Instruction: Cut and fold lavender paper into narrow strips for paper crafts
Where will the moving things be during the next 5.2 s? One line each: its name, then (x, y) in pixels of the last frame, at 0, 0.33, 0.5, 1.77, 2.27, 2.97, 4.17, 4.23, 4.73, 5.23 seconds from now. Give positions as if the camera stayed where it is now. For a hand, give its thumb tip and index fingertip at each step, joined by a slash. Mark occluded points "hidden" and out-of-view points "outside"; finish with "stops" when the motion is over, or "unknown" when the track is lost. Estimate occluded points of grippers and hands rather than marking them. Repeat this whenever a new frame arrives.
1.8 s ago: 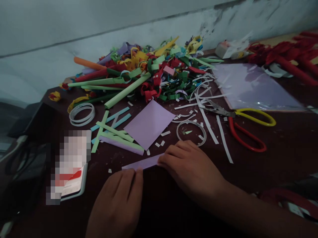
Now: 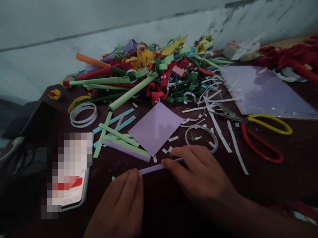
folded lavender paper strip: (154, 169) (155, 168) (165, 171) hidden hidden hidden hidden hidden hidden hidden
stack of lavender paper squares: (156, 128) (156, 128) (156, 128) (156, 128) (159, 125) hidden hidden hidden hidden (229, 154)
thin white tape roll: (201, 139) (201, 139) (201, 139) (198, 136) (264, 175) hidden hidden hidden hidden hidden
left hand: (131, 197)/(141, 176) (136, 203)/(139, 179) (137, 187)/(141, 176) (123, 145)/(117, 132) (149, 123)/(142, 115) unknown
right hand: (170, 165)/(162, 163) (173, 192)/(168, 163) (175, 182)/(173, 162) (198, 148)/(196, 151) unknown

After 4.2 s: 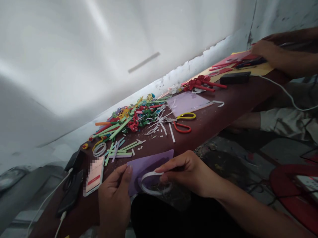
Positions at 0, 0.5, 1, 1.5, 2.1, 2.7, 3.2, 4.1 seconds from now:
stack of lavender paper squares: (148, 168) (146, 179) (140, 135) (142, 139) stops
single lavender paper square: hidden hidden hidden (137, 148) (146, 182) (151, 176) (143, 174) (137, 181)
thin white tape roll: (156, 183) (167, 182) (176, 173) (167, 157) (157, 174) (160, 174) (164, 172) (158, 177)
left hand: (131, 166)/(131, 164) (136, 168)/(135, 167) (127, 123)/(123, 122) (132, 140)/(131, 139) (140, 167)/(143, 163) (141, 169)/(142, 165) unknown
right hand: (158, 182)/(154, 174) (156, 177)/(151, 174) (163, 166)/(160, 164) (160, 154)/(153, 146) (139, 165)/(134, 137) (140, 165)/(135, 139) (146, 160)/(146, 149) (147, 160)/(142, 153)

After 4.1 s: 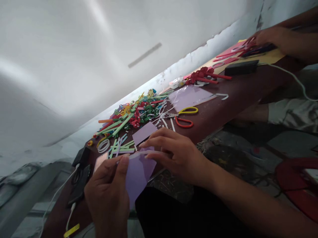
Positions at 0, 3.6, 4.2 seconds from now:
single lavender paper square: (138, 175) (147, 160) (147, 160)
right hand: (147, 154)/(141, 147) (144, 152)/(141, 148) (141, 150)/(140, 149)

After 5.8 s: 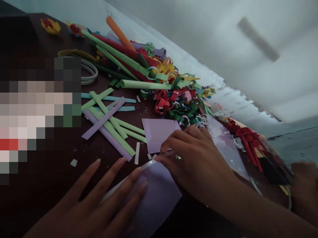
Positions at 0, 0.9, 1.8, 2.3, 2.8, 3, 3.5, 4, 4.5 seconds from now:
single lavender paper square: (154, 197) (175, 202) (208, 191) (215, 184) (227, 149) (258, 176) hidden hidden (251, 217)
thin white tape roll: hidden (244, 127) hidden hidden (255, 109) (304, 130) hidden hidden (308, 151)
red and yellow scissors: (222, 167) (222, 167) (222, 167) (222, 167) (220, 160) (219, 162) outside (287, 219) (270, 206)
left hand: (129, 226)/(144, 194) (193, 163)/(176, 164) (229, 163)/(207, 161) (239, 146)/(213, 146) (250, 129)/(220, 110) (304, 158)/(241, 132) unknown
right hand: (156, 156)/(161, 155) (214, 153)/(208, 156) (209, 133)/(220, 126) (223, 124)/(218, 119) (221, 177)/(226, 166) (222, 174)/(225, 162) unknown

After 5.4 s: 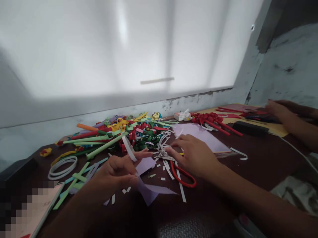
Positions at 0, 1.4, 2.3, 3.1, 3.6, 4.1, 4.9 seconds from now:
single lavender paper square: (153, 191) (157, 149) (158, 162) stops
red and yellow scissors: (176, 163) (183, 169) stops
left hand: (142, 178)/(138, 181) (150, 144)/(144, 147) (147, 149)/(149, 147) (148, 149)/(150, 149) (148, 149)/(151, 150) stops
right hand: (164, 148)/(169, 152) (159, 130)/(159, 130) (150, 143)/(146, 146) (150, 145)/(147, 147) (148, 147)/(147, 149) stops

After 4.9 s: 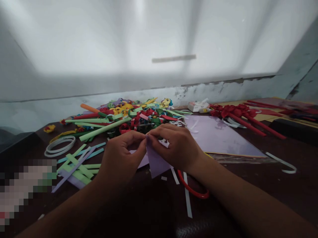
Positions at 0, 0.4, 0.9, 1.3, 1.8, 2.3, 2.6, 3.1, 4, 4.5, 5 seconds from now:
single lavender paper square: (158, 160) (157, 153) (159, 158) (155, 161) (156, 165) (158, 166) (158, 166) (158, 167) (154, 158) (138, 133) (108, 217)
white tape backing strip: hidden hidden hidden hidden hidden hidden hidden hidden (150, 131) (161, 114) hidden
left hand: (149, 140)/(151, 142) (149, 138)/(149, 139) (150, 137)/(149, 140) (147, 134)/(147, 137) (145, 139)/(151, 139) (147, 139)/(150, 141) (149, 139)/(150, 142) (148, 141)/(152, 142) (146, 135)/(144, 138) (123, 119)/(119, 122) (69, 195)/(68, 173)
right hand: (150, 135)/(147, 141) (148, 133)/(144, 130) (150, 132)/(148, 135) (145, 132)/(146, 134) (148, 134)/(143, 137) (149, 133)/(143, 138) (148, 134)/(143, 139) (149, 135)/(144, 141) (154, 130)/(150, 133) (174, 109)/(171, 115) (175, 123)/(178, 127)

